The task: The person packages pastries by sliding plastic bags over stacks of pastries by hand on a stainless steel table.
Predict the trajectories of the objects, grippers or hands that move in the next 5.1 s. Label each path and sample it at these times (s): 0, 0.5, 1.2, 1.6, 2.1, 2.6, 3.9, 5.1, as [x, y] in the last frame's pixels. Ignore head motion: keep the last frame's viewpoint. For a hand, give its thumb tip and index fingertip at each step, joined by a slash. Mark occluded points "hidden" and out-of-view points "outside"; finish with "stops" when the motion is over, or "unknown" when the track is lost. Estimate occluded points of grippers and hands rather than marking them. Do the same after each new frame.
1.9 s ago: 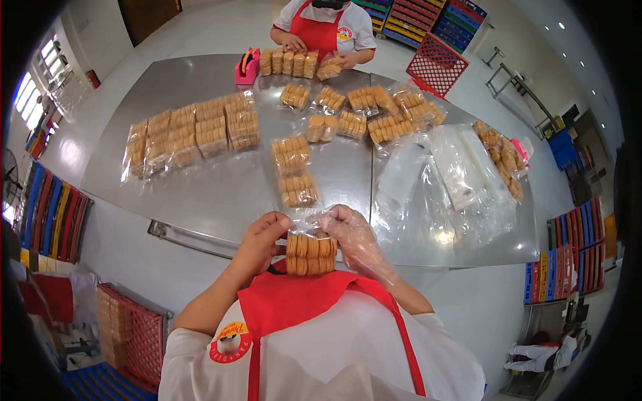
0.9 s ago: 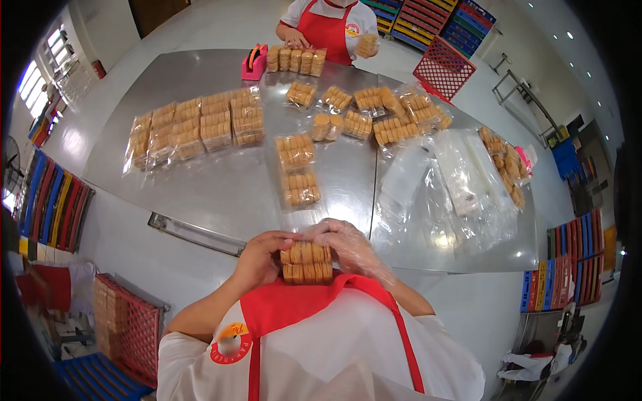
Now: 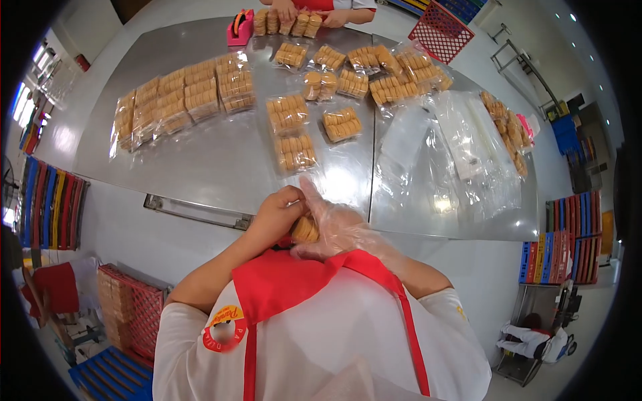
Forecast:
small wrapped pack of pastries: [305, 230] [354, 223] [355, 177] [350, 175] [332, 179] hidden hidden hidden
long clear bag filled with pastry packs: [292, 134] [293, 134] [308, 147] [316, 159] [311, 163] [292, 142] [101, 210] [107, 129]
left hand: [306, 202]/[310, 202] [302, 202]/[306, 194] [342, 205]/[354, 187] [358, 217]/[368, 194] [353, 226]/[365, 201] [341, 183]/[358, 152] [67, 216]/[80, 198] [134, 177]/[133, 174]
right hand: [304, 251]/[308, 192] [364, 219]/[348, 205] [350, 194]/[346, 175] [350, 198]/[347, 177] [342, 217]/[339, 196] [333, 200]/[325, 191] [82, 251]/[80, 248] [321, 250]/[328, 250]

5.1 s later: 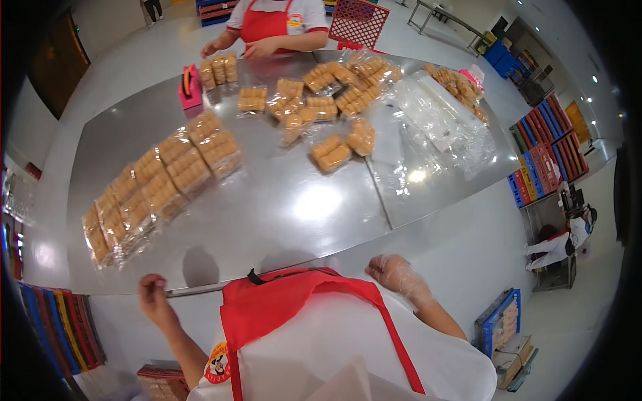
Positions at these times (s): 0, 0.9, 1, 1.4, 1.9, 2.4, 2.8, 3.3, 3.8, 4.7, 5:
empty clear plastic bag: hidden [402, 176] [398, 176] [404, 164] [426, 174] [404, 210] [376, 251] [336, 274] [330, 279] [342, 261] [321, 232]
left hand: [159, 282]/[156, 279] [400, 174]/[400, 161] [398, 171]/[398, 159] [394, 178]/[398, 169] [412, 167]/[410, 179] [401, 194]/[396, 205] [368, 241]/[359, 243] [320, 271]/[318, 267] [315, 273]/[315, 277] [316, 261]/[317, 245] [302, 273]/[310, 247]
right hand: [370, 266]/[373, 263] [417, 167]/[414, 169] [418, 165]/[415, 169] [421, 167]/[422, 158] [424, 182]/[422, 182] [387, 189]/[384, 188] [349, 218]/[346, 217] [301, 237]/[297, 239] [292, 250]/[287, 251] [316, 239]/[316, 241] [320, 212]/[328, 217]

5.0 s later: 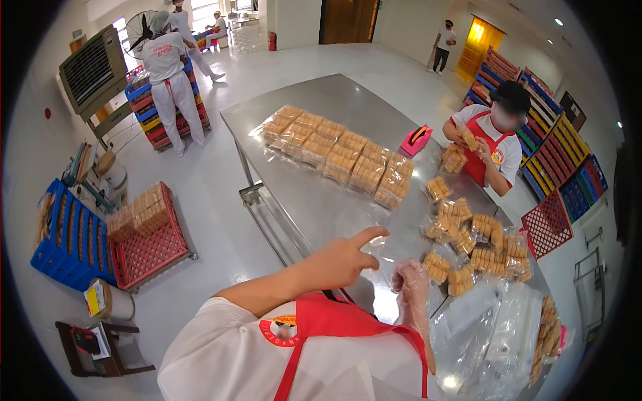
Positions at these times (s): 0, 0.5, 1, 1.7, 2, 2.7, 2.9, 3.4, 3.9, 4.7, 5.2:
empty clear plastic bag: [384, 276] [382, 257] [388, 247] [379, 253] [387, 267] [390, 279] [385, 281] [381, 268] [381, 271] [381, 284] [390, 264]
left hand: [355, 265]/[378, 261] [379, 267]/[406, 247] [401, 252]/[418, 237] [367, 210]/[367, 214] [379, 222]/[379, 228] [386, 243]/[383, 249] [383, 242]/[381, 248] [368, 220]/[368, 225] [371, 220]/[371, 225] [382, 243]/[381, 246] [372, 219]/[372, 224]
right hand: [399, 266]/[398, 274] [392, 273]/[387, 262] [372, 239]/[381, 211] [387, 285]/[396, 252] [377, 294]/[399, 247] [374, 297]/[393, 258] [372, 295]/[387, 259] [394, 305]/[418, 269] [398, 313]/[422, 278] [390, 302]/[398, 276] [399, 310]/[429, 277]

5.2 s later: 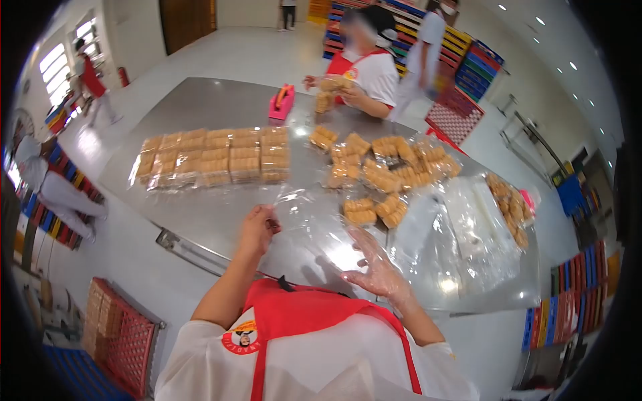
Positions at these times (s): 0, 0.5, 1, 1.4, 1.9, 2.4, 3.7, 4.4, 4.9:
empty clear plastic bag: [316, 231] [324, 199] [323, 189] [320, 191] [312, 199] [305, 187] stops
small wrapped pack of pastries: [380, 177] [380, 177] [380, 177] [380, 177] [380, 177] [378, 186] [344, 242] [318, 264] [321, 259]
left hand: [268, 205]/[272, 209] [291, 218]/[287, 216] [291, 219]/[288, 215] [292, 221]/[291, 217] [293, 220]/[293, 216] [292, 220]/[289, 217] [345, 235]/[335, 213] [310, 241]/[308, 242] [310, 238]/[311, 238]
right hand: [343, 276]/[352, 231] [313, 240]/[335, 213] [317, 223]/[331, 204] [322, 222]/[329, 208] [326, 246]/[321, 238] [380, 200]/[388, 176] [359, 220]/[366, 205] [335, 242]/[331, 244] [337, 238]/[333, 238]

